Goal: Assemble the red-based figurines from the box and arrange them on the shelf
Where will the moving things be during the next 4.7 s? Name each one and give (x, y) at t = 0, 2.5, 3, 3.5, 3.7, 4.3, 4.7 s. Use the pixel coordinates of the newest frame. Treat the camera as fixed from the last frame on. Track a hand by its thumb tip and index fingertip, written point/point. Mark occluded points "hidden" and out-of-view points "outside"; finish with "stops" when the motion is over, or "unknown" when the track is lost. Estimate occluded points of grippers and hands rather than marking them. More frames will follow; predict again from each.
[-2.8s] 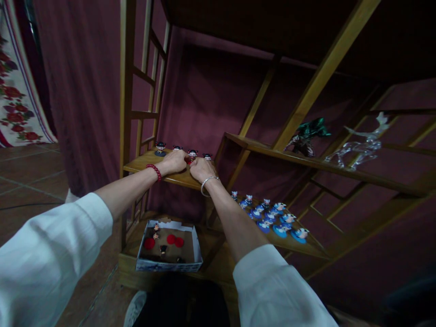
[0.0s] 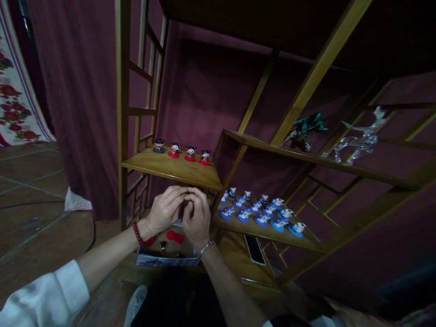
black-haired doll figurine in red: (179, 255) hidden hidden (177, 243) stops
left hand: (179, 203)/(191, 199) (160, 248)/(164, 243) unknown
right hand: (191, 205)/(184, 199) (177, 253)/(175, 251) (175, 247)/(172, 243) (174, 248)/(174, 243) (174, 248)/(174, 244) (175, 250)/(174, 245) (174, 251)/(173, 246)

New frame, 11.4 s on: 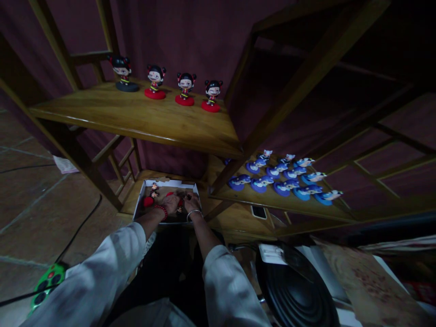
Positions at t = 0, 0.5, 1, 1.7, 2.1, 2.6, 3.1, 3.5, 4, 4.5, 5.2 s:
black-haired doll figurine in red: (188, 197) (187, 197) (184, 197) (179, 196) (178, 197) (177, 198) (176, 200) (176, 201) (178, 201) stops
left hand: (185, 195)/(184, 193) (180, 203)/(182, 198) (177, 203)/(181, 200) (170, 203)/(171, 195) (168, 204)/(169, 192) (167, 204)/(169, 193) (169, 206)/(171, 196) (168, 206)/(170, 197) (169, 207)/(170, 198) (170, 207)/(171, 199) (170, 207)/(172, 203)

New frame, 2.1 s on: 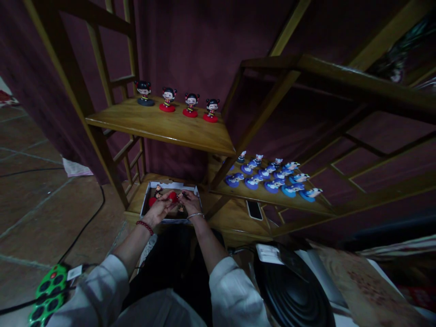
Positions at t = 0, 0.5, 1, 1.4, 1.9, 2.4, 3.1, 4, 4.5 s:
left hand: (172, 201)/(173, 191) (172, 200)/(174, 191) (174, 202)/(176, 194) (174, 202)/(175, 194) (174, 202)/(176, 194) (175, 202)/(176, 195) (175, 203)/(177, 199) (174, 204)/(174, 203) (175, 204)/(177, 201)

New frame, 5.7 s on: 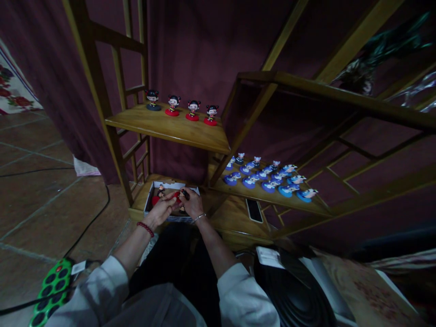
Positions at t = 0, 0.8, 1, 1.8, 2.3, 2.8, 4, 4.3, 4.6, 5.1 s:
black-haired doll figurine in red: (184, 194) (183, 196) (182, 195) (181, 195) (180, 195) (179, 196) (175, 199) (175, 199) (174, 199) (176, 202)
left hand: (177, 199)/(179, 193) (177, 201)/(177, 196) (176, 200)/(177, 195) (176, 200)/(177, 194) (174, 201)/(175, 195) (173, 203)/(174, 197) (171, 208)/(174, 201) stops
right hand: (182, 197)/(179, 189) (182, 198)/(177, 190) (181, 198)/(179, 188) (180, 196)/(178, 188) (179, 199)/(179, 188) (178, 200)/(177, 194) (174, 203)/(172, 195) (174, 202)/(172, 195) (174, 201)/(172, 195) (174, 205)/(174, 197)

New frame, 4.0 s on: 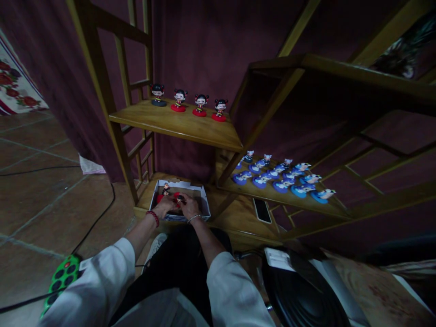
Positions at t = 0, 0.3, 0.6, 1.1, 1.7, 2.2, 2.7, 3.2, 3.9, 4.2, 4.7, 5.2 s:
black-haired doll figurine in red: (181, 198) (180, 198) (179, 198) (182, 201) (176, 198) (173, 197) (170, 195) (168, 190) (165, 190) (160, 190) (155, 187) (147, 183)
round red base: hidden hidden hidden hidden (173, 203) (171, 203) (169, 202) (166, 196) (163, 198) (158, 197) (153, 194) (146, 191)
left hand: (176, 207)/(179, 200) (177, 207)/(180, 201) (178, 207)/(179, 201) (179, 207)/(179, 203) (175, 204)/(174, 199) (172, 204)/(173, 199) (169, 201)/(168, 196) (165, 197)/(165, 192) (163, 198)/(164, 192) (159, 205)/(162, 192) (152, 203)/(155, 189) (145, 199)/(149, 185)
right hand: (180, 202)/(177, 194) (179, 201)/(177, 194) (179, 200)/(177, 194) (180, 204)/(179, 196) (177, 201)/(176, 193) (173, 199)/(173, 190) (171, 195)/(170, 187) (166, 197)/(168, 184) (162, 200)/(166, 183) (156, 202)/(158, 188) (152, 202)/(154, 184) (144, 201)/(145, 180)

